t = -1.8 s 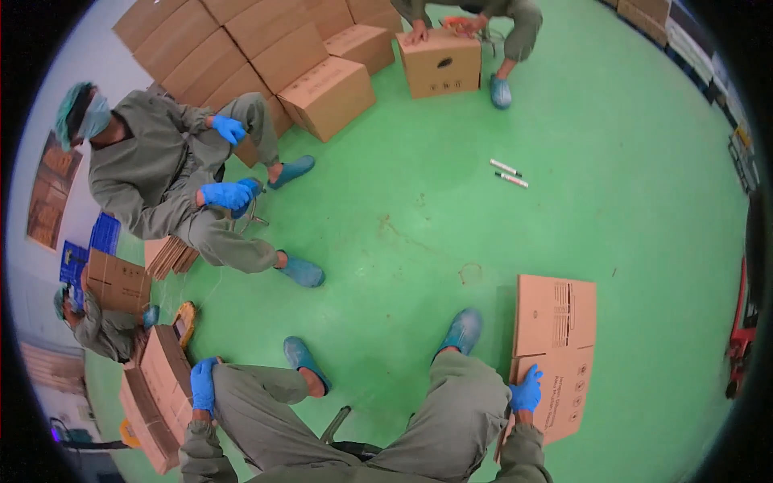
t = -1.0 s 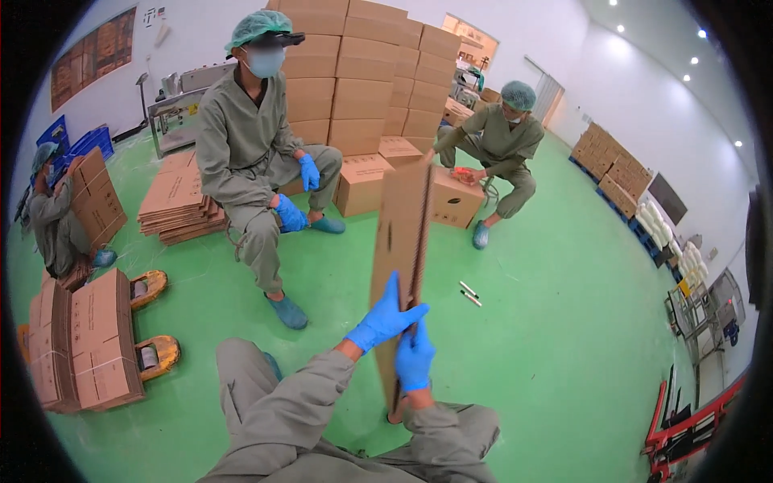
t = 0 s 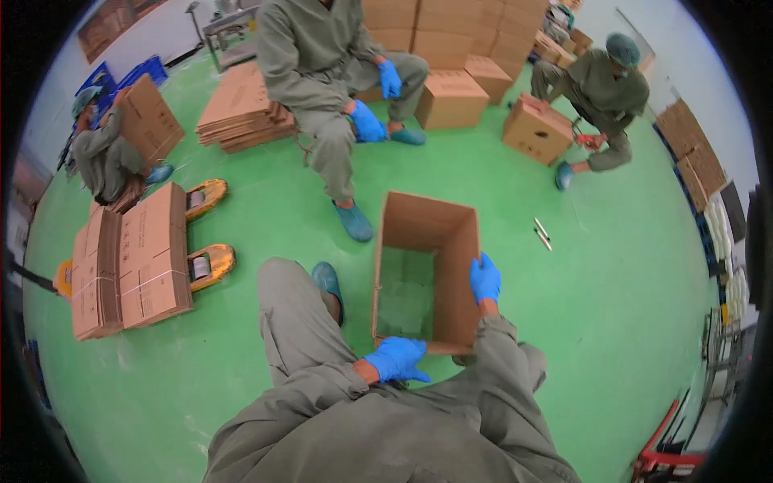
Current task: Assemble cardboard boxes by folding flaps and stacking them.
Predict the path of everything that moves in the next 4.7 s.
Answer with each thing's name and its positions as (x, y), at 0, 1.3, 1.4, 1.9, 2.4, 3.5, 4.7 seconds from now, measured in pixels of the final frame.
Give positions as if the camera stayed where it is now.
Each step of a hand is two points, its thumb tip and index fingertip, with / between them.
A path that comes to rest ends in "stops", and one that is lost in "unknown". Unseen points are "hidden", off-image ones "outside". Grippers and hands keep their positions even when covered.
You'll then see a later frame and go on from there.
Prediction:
brown cardboard box: (425, 275) (394, 311) (398, 312) (413, 296) (488, 220) (434, 153) (434, 153)
left hand: (429, 357)/(426, 335) (408, 302)/(402, 268) (384, 265)/(364, 231) (434, 284)/(420, 250) (416, 295)/(417, 261) (348, 330)/(339, 312) (285, 160)/(285, 159)
right hand: (480, 262)/(485, 255) (428, 293)/(440, 282) (417, 297)/(431, 285) (410, 343)/(406, 342) (439, 285)/(447, 270) (383, 341)/(386, 335) (313, 234)/(311, 236)

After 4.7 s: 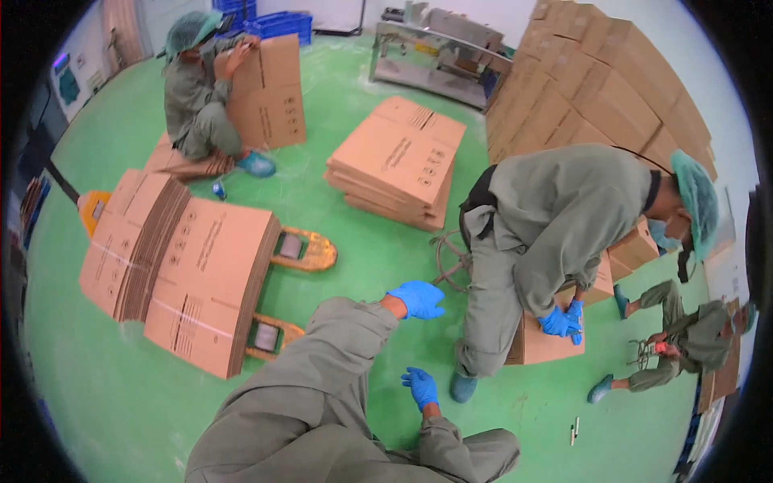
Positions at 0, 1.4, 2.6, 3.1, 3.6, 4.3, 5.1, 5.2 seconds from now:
stack of flattened cardboard boxes: (396, 159) (396, 159) (417, 196) (424, 202) (414, 217) (411, 224) (424, 232) (423, 232)
left hand: (441, 314)/(435, 302) (331, 272)/(331, 258) (369, 216)/(365, 216) unknown
right hand: (413, 371)/(407, 369) (456, 237)/(459, 234) (478, 260)/(471, 259) (475, 249)/(466, 249) (466, 267)/(454, 265) (471, 275)/(461, 274) (483, 290)/(471, 294) (485, 294)/(473, 297)

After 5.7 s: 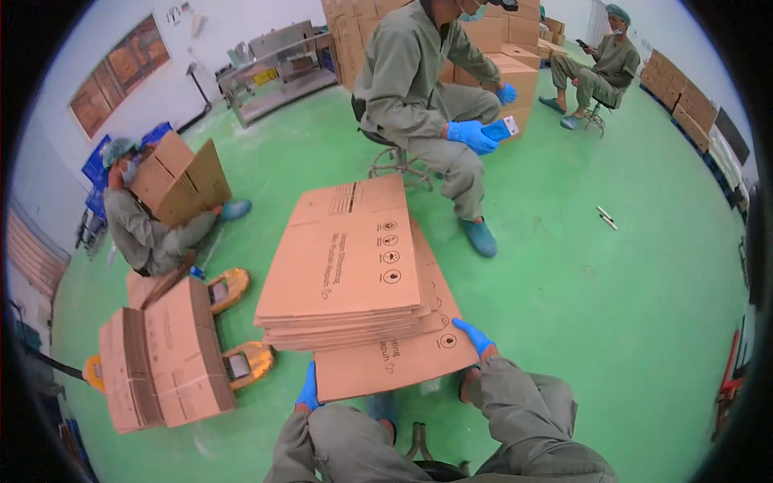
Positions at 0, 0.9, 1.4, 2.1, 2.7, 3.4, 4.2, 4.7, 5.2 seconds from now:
stack of flattened cardboard boxes: (353, 278) (366, 286) (389, 313) (390, 313) (393, 317) (397, 320) hidden hidden (551, 332)
left hand: (315, 360)/(330, 354) (293, 319)/(306, 326) (306, 362)/(330, 368) (307, 304)/(316, 302) unknown
right hand: (458, 320)/(448, 326) (445, 284)/(429, 288) (475, 334)/(462, 341) unknown

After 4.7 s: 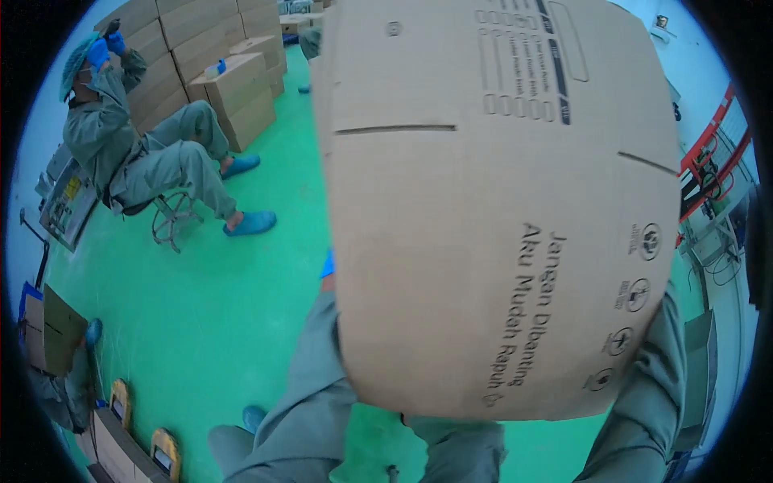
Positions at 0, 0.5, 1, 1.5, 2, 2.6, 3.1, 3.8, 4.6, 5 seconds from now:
stack of flattened cardboard boxes: hidden (520, 290) (518, 273) stops
brown cardboard box: hidden hidden hidden hidden hidden (541, 303) (548, 281) (563, 230) (308, 346) (313, 343)
metal stool with black seat: outside outside (369, 482) (380, 469) (394, 435) (420, 425) stops

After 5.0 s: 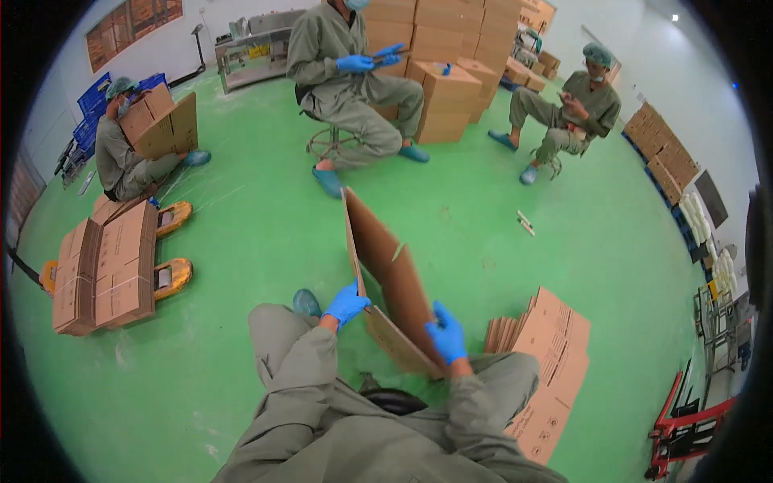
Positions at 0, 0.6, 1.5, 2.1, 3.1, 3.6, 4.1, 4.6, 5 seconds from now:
brown cardboard box: (391, 287) (422, 291) (409, 296) (406, 298) (409, 299) (488, 235) (499, 171) stops
brown cardboard box: hidden hidden hidden hidden hidden hidden (537, 392) (537, 396) (569, 245)
left hand: (372, 304)/(371, 282) (430, 357)/(418, 347) (431, 300)/(419, 261) (431, 287)/(421, 237) (417, 293)/(411, 267) (475, 294)/(482, 268) (387, 348)/(381, 338) (395, 354)/(388, 348) (464, 262)/(458, 244)
right hand: (432, 325)/(442, 307) (469, 299)/(476, 282) (461, 301)/(467, 284) (454, 306)/(461, 288) (424, 316)/(424, 309) (429, 311)/(432, 298) (505, 374)/(537, 376) (498, 395)/(514, 380) (576, 301)/(585, 266)

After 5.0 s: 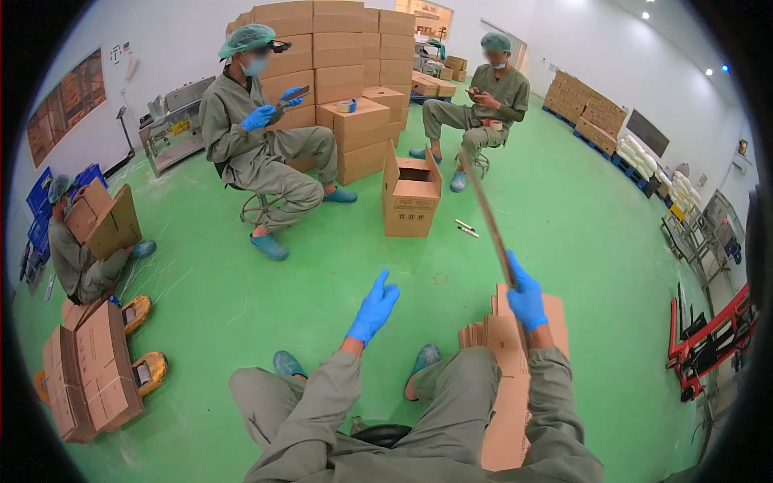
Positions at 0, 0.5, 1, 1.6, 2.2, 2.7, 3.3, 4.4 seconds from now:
brown cardboard box: (493, 242) (364, 327) (365, 328) (355, 328) (352, 329) (343, 341) (367, 340) (387, 229)
brown cardboard box: hidden hidden hidden hidden hidden hidden (524, 363) (532, 383)
left hand: (397, 293)/(387, 277) (375, 291)/(361, 292) (335, 332)/(329, 318) (377, 364)/(364, 364) (359, 320)/(351, 270) (363, 363)/(358, 330) (377, 334)/(376, 312) (341, 397)/(329, 397)
right hand: (519, 290)/(515, 255) (371, 334)/(376, 307) (399, 343)/(405, 323) (397, 303)/(400, 283) (396, 308)/(400, 292) (366, 325)/(374, 310) (378, 372)/(372, 374) (500, 393)/(511, 379)

